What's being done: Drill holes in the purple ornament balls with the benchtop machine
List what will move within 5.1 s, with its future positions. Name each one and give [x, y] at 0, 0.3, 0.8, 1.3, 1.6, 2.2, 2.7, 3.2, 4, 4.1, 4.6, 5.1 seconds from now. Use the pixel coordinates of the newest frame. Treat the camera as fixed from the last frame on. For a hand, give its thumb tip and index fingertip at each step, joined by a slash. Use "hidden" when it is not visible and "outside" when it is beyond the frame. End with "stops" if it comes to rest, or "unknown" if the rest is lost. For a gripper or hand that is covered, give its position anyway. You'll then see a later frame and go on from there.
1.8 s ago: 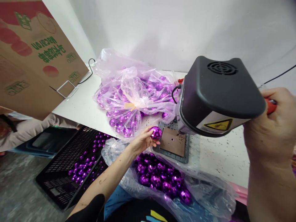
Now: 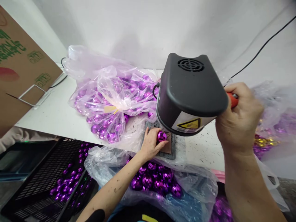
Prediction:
red-handled drill press lever: [232, 101] [233, 100] [237, 126] [216, 155] [211, 159] [203, 158] [229, 140] [232, 101] [230, 102] stops
left hand: [166, 140]/[162, 131] [165, 140]/[163, 131] [164, 141]/[163, 132] [164, 141]/[164, 132] [164, 142]/[165, 133] [165, 141]/[164, 134] [166, 141]/[163, 132] [147, 179]/[152, 163] [144, 117]/[146, 108] [145, 121]/[144, 113] [78, 152]/[72, 150] [134, 122]/[139, 114]
right hand: [215, 89]/[213, 100] [213, 90]/[213, 99] [216, 116]/[215, 115] [199, 144]/[202, 144] [198, 148]/[194, 145] [192, 150]/[189, 146] [208, 132]/[208, 127] [215, 91]/[213, 98] [213, 91]/[212, 98] stops

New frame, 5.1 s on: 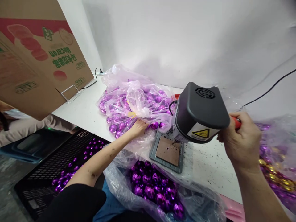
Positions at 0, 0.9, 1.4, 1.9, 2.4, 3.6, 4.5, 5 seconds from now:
red-handled drill press lever: [236, 123] [237, 122] [238, 122] [239, 122] [238, 122] [240, 136] [217, 171] [229, 155]
purple faceted ornament ball: [146, 125] [155, 144] [160, 150] [164, 143] [166, 143] [173, 146] stops
left hand: [148, 128]/[153, 122] [154, 143]/[156, 139] [157, 149]/[162, 146] [163, 145]/[162, 138] [169, 149]/[166, 138] [173, 150]/[172, 142] stops
right hand: [222, 114]/[222, 120] [224, 113]/[223, 119] [225, 112]/[224, 120] [225, 113]/[225, 120] [226, 112]/[225, 119] [226, 129]/[225, 128] [205, 162]/[202, 161] unknown

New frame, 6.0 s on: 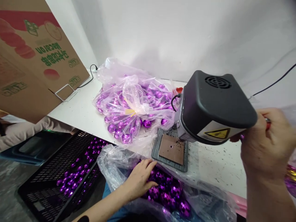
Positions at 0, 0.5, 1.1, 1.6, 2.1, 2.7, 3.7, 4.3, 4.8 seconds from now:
red-handled drill press lever: [267, 123] [264, 118] [265, 117] [265, 117] [266, 117] [264, 117] [234, 171] [224, 174] [251, 163]
purple faceted ornament ball: [147, 123] [152, 132] [160, 145] [172, 144] [168, 141] [172, 145] stops
right hand: [244, 110]/[238, 117] [242, 104]/[237, 114] [252, 104]/[239, 114] [253, 104]/[240, 115] [253, 105]/[242, 115] [251, 104]/[241, 114] [218, 162]/[217, 155] [209, 162]/[205, 159] [224, 151]/[221, 148]

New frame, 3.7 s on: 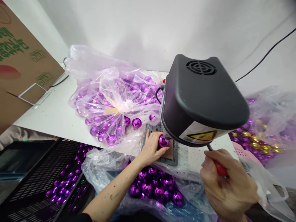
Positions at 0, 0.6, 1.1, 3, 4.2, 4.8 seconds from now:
red-handled drill press lever: [220, 168] [210, 169] [237, 158] [248, 108] stops
purple faceted ornament ball: [136, 123] [136, 123] [136, 123] [136, 123] [156, 141] [164, 142]
left hand: [167, 146]/[166, 136] [166, 146]/[167, 139] [168, 146]/[166, 134] [151, 153]/[151, 154] [159, 142]/[155, 132] [164, 146]/[164, 135]
right hand: [204, 159]/[203, 153] [196, 158]/[192, 155] [210, 147]/[207, 143] [227, 100]/[221, 109] [229, 94]/[224, 107] [230, 94]/[222, 105]

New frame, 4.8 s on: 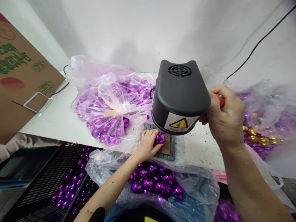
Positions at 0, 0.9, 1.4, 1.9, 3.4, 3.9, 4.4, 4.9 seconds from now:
red-handled drill press lever: [220, 101] [210, 153] [203, 159] [187, 149] [222, 102] stops
purple faceted ornament ball: [149, 117] [149, 117] [149, 117] [149, 117] hidden [148, 140] [153, 136] [161, 138]
right hand: [205, 91]/[203, 101] [194, 144]/[196, 143] [190, 149]/[189, 148] [183, 147]/[181, 147] [204, 91]/[204, 100] [204, 91]/[205, 100] [207, 91]/[205, 101] [208, 90]/[205, 101]

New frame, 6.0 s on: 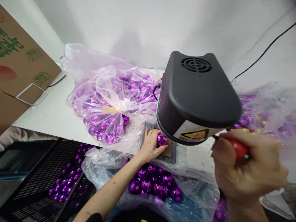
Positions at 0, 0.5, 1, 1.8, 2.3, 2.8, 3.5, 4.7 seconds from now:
red-handled drill press lever: [237, 149] [213, 157] [199, 162] hidden hidden [244, 107] stops
purple faceted ornament ball: [161, 140] [162, 140] [162, 139] [143, 167] [142, 171] hidden hidden hidden
purple faceted ornament ball: [125, 120] [125, 120] [125, 120] [125, 120] [125, 120] [126, 121] [144, 141] [161, 140]
left hand: [166, 145]/[166, 135] [166, 145]/[166, 136] [165, 145]/[164, 134] [149, 177]/[144, 158] [150, 179]/[146, 160] [129, 128]/[134, 124] [139, 136]/[146, 136] [162, 145]/[163, 134]

